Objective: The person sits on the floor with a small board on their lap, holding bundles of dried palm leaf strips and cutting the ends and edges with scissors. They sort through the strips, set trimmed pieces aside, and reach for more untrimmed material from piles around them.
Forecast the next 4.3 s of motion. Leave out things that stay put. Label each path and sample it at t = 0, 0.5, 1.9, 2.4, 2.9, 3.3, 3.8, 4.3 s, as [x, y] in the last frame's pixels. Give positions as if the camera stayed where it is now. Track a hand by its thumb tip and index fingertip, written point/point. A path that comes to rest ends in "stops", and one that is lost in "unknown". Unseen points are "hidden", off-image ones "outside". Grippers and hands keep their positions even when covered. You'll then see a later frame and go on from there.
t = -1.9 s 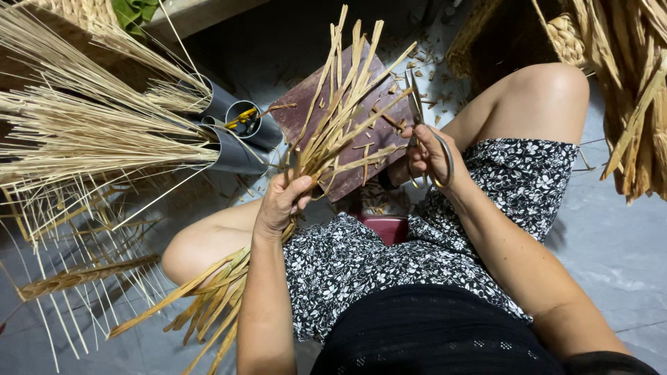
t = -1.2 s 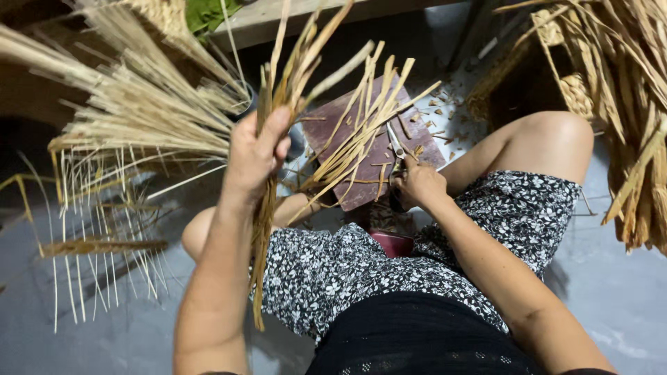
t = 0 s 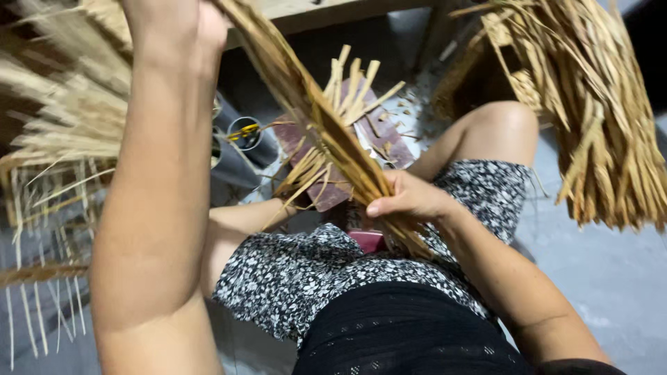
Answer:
thick bundle of long dried leaf strips: [307, 104] [391, 112] [514, 78] [616, 136] [624, 117] [643, 108] [645, 114] [642, 121]
right hand: [369, 212]/[362, 201] [394, 173]/[393, 172] [532, 179]/[541, 154] [603, 163]/[632, 150] [610, 156]/[647, 134] [627, 150]/[651, 137] [639, 154]/[655, 138] outside/[659, 141]

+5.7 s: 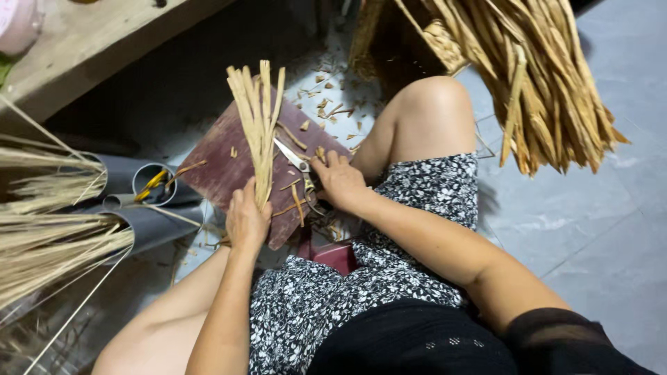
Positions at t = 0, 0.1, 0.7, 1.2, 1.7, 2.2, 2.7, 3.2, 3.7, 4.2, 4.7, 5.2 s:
metal scissors: [303, 168] [303, 167] [312, 172] [316, 177] [331, 148] [315, 183] [307, 172] [303, 172] [303, 176] [304, 174] [331, 146] [324, 153]
small bunch of pale dried leaf strips: [260, 146] [259, 148] [267, 175] [266, 159] [265, 161] [255, 157] [249, 163] [256, 165] [253, 165] [251, 165] [258, 160] [262, 166]
left hand: [270, 206]/[251, 177] [264, 210]/[250, 181] [267, 201]/[252, 194] [280, 178]/[271, 171] [279, 195]/[282, 190] [288, 173]/[273, 160] [270, 168]/[291, 174] [276, 169]/[298, 178] [282, 170]/[298, 181] [283, 168]/[301, 179] [277, 166]/[271, 165] [268, 170]/[261, 171]
right hand: [322, 195]/[314, 160] [319, 196]/[313, 160] [323, 184]/[317, 152] [320, 189]/[315, 162] [336, 165]/[330, 138] [316, 199]/[312, 164] [311, 200]/[310, 160] [307, 200]/[308, 162] [305, 202]/[309, 160] [306, 200]/[312, 163] [327, 155]/[326, 146] [319, 161]/[321, 147]

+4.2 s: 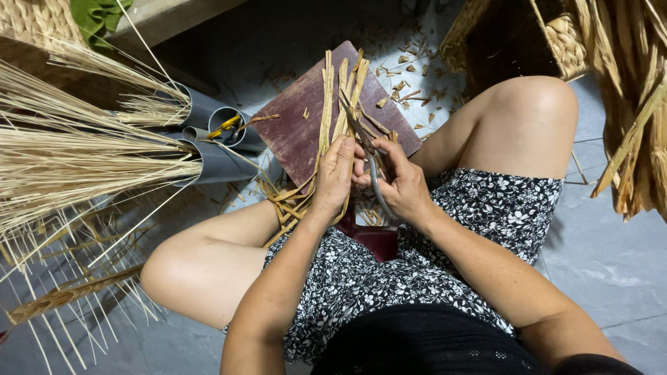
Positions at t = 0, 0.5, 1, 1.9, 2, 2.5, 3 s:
metal scissors: [369, 151] [403, 129] [392, 135] [376, 137] [379, 139] [375, 136] [381, 153]
small bunch of pale dried leaf strips: [338, 123] [336, 123] [338, 131] [339, 143] stops
single tan dried leaf strip: hidden hidden [318, 134] [308, 157] [300, 151] [308, 158] [338, 134]
left hand: [348, 140]/[362, 156] [341, 137]/[335, 135] [330, 139]/[323, 139] [313, 172]/[311, 165] [310, 166]/[308, 159] [311, 173]/[312, 164] [343, 138]/[346, 120]
right hand: [362, 178]/[377, 142] [394, 138]/[395, 129] [384, 142]/[389, 130] [371, 158]/[376, 134] [374, 158]/[378, 139] [375, 153]/[372, 140] [371, 169]/[379, 144]

